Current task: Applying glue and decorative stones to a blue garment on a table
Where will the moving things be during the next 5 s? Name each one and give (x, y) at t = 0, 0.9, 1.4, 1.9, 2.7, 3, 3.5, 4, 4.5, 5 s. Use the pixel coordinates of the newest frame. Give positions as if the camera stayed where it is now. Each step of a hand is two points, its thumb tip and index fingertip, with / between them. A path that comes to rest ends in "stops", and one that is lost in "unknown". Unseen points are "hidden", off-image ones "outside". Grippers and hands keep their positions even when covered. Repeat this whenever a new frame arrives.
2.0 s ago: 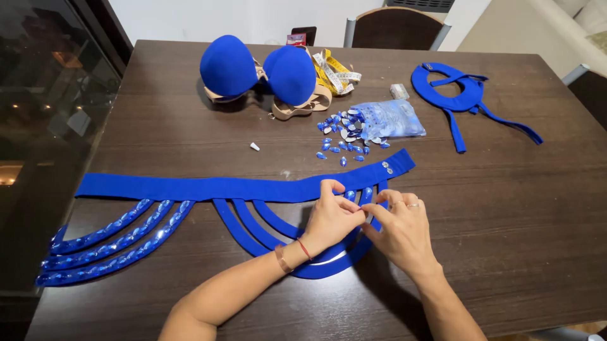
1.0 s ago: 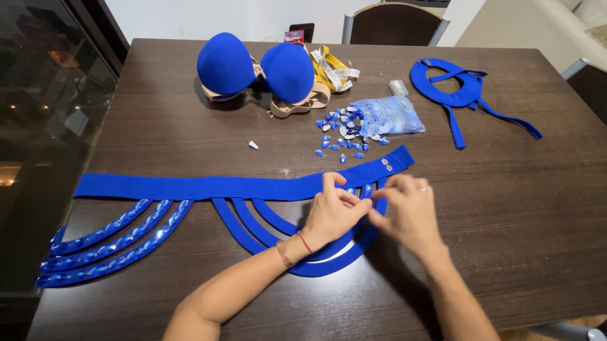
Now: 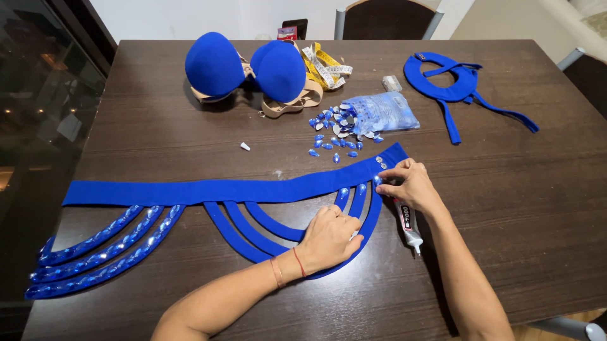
white glue tube: (408, 223) (408, 223) (408, 223) (408, 223) (408, 223) (408, 223) (408, 223) (418, 215) (452, 175) (461, 170)
left hand: (361, 236)/(356, 230) (360, 236)/(356, 229) (360, 237)/(355, 229) (359, 236)/(355, 228) (360, 238)/(353, 233) (361, 234)/(350, 227) (359, 220)/(344, 193) (330, 156)/(328, 149) (337, 120)/(335, 124) (359, 153)/(358, 148)
right hand: (379, 191)/(381, 176) (379, 183)/(380, 176) (378, 186)/(379, 179) (387, 178)/(386, 174) (367, 188)/(368, 185) (361, 191)/(362, 188) (392, 219)/(413, 196) (409, 224)/(423, 196) (430, 189)/(431, 178) (434, 175)/(433, 170)

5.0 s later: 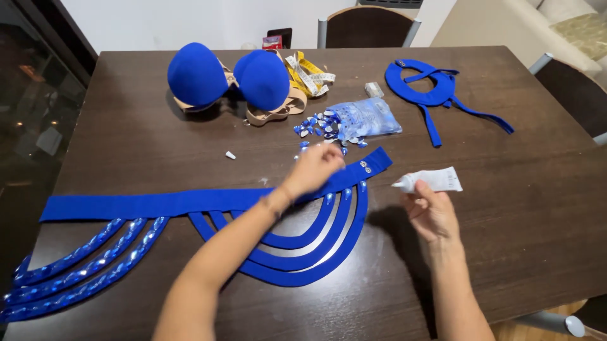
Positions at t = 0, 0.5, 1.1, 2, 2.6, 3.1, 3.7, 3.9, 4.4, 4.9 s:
white glue tube: (431, 181) (346, 233) (316, 270) (316, 296) (322, 295) (377, 242) (376, 235) (374, 235) (373, 237) (348, 245)
blue teardrop rhinestone: (339, 159) hidden hidden (325, 227) (327, 229) (339, 251) (339, 256) (339, 254) (340, 255) hidden
left hand: (343, 162)/(342, 157) (332, 243)/(334, 227) (331, 248)/(333, 231) (325, 235)/(328, 221) (326, 237)/(330, 222) (337, 257)/(339, 240) (339, 262)/(342, 254) (338, 261)/(342, 252) (339, 261)/(343, 252) (316, 250)/(316, 240)
right hand: (417, 182)/(416, 176) (347, 214)/(342, 210) (347, 223)/(341, 214) (355, 236)/(360, 227) (357, 235)/(367, 227) (409, 207)/(405, 206) (414, 212)/(410, 210) (415, 211)/(410, 210) (415, 211)/(410, 210) (407, 211)/(403, 210)

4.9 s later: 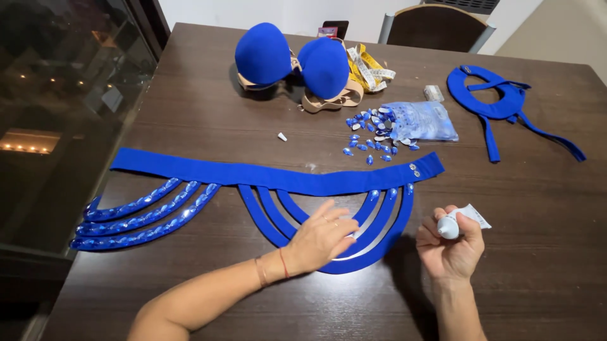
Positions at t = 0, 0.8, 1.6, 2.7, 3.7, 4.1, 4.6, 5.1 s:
blue fabric belt with looped straps: (245, 174) (258, 184) (315, 171) (315, 180) stops
white glue tube: (462, 221) (494, 220) (489, 203) (445, 205) (420, 247) stops
blue teardrop rhinestone: hidden hidden hidden (340, 238) (359, 223) stops
left hand: (354, 240)/(356, 229) (352, 249)/(357, 238) (406, 239)/(412, 228) (343, 241)/(347, 230) (359, 231)/(365, 218) stops
right hand: (457, 217)/(452, 215) (496, 215)/(490, 213) (482, 194)/(475, 195) (429, 203)/(431, 204) (384, 233)/(387, 226) stops

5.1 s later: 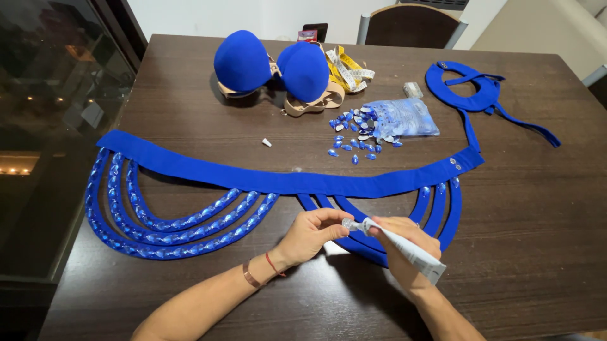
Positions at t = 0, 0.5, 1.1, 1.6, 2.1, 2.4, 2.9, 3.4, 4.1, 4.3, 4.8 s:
white glue tube: (405, 247) (407, 249) (410, 227) (374, 251) (351, 280) stops
blue teardrop rhinestone: (347, 224) (347, 222) (344, 220) (339, 214) (341, 229) (339, 239) (328, 213) (323, 212) (310, 200) stops
left hand: (347, 232)/(352, 219) (347, 231)/(351, 219) (345, 228)/(349, 216) (340, 220)/(343, 208) (340, 233)/(342, 231) (341, 247)/(342, 243) (313, 217)/(313, 198) (321, 217)/(329, 207) (302, 199)/(310, 197) stops
right hand: (372, 231)/(375, 228) (373, 234)/(377, 229) (379, 228)/(387, 222) (369, 273)/(364, 228) (354, 259)/(349, 225) (347, 252)/(336, 237) (332, 226)/(329, 208) (329, 225)/(327, 214) (361, 230)/(360, 200) (360, 231)/(359, 200) (357, 234)/(356, 202)

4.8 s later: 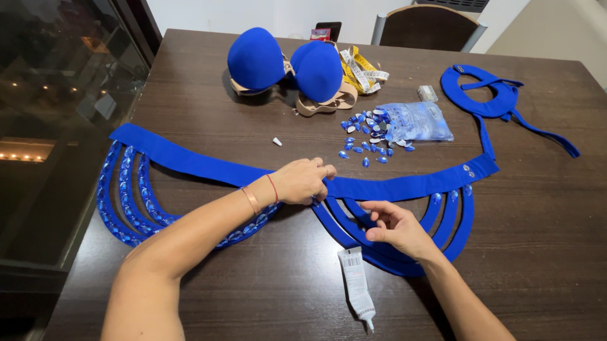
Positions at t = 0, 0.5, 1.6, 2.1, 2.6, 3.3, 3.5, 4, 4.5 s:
blue teardrop rhinestone: (436, 198) (436, 198) (436, 198) (436, 198) (436, 198) (435, 198) (435, 198) (436, 198) (451, 194)
left hand: (309, 202)/(318, 199) (296, 185)/(304, 176) (296, 202)/(298, 194) (315, 279)/(314, 275) (328, 232)/(327, 235) (319, 232)/(318, 243) stops
right hand: (364, 238)/(364, 206) (337, 211)/(333, 198) (321, 196)/(319, 192) (329, 294)/(348, 243) (431, 204)/(436, 196) (434, 205)/(440, 194) (434, 206)/(440, 193) (433, 206)/(441, 197) (449, 205)/(453, 193)

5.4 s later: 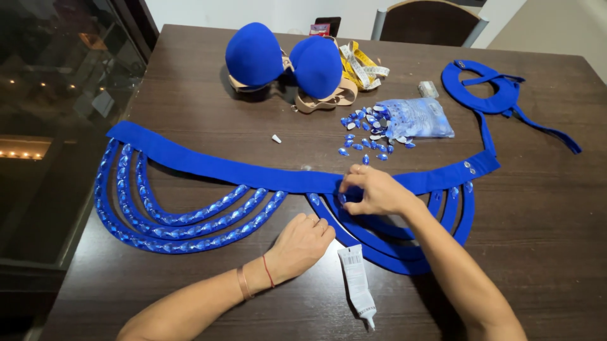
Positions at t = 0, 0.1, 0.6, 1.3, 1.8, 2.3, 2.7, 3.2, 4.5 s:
white glue tube: (357, 282) (357, 282) (357, 282) (357, 282) (357, 282) (434, 217) (426, 240) (417, 252) (431, 234)
blue teardrop rhinestone: (342, 199) (337, 199) (360, 193) (374, 221) (358, 209) (353, 218) (359, 232) stops
left hand: (327, 233)/(325, 236) (327, 231)/(325, 234) (342, 216)/(342, 198) (372, 225)/(368, 212) (354, 210)/(349, 206) (351, 217)/(345, 213) (357, 232)/(354, 227) stops
right hand: (346, 209)/(346, 192) (342, 210)/(342, 193) (363, 199)/(357, 198) (387, 219)/(359, 218) (343, 292)/(357, 235) (431, 204)/(420, 207) (390, 236)/(407, 230) (381, 244)/(398, 241) (397, 226)/(412, 220)

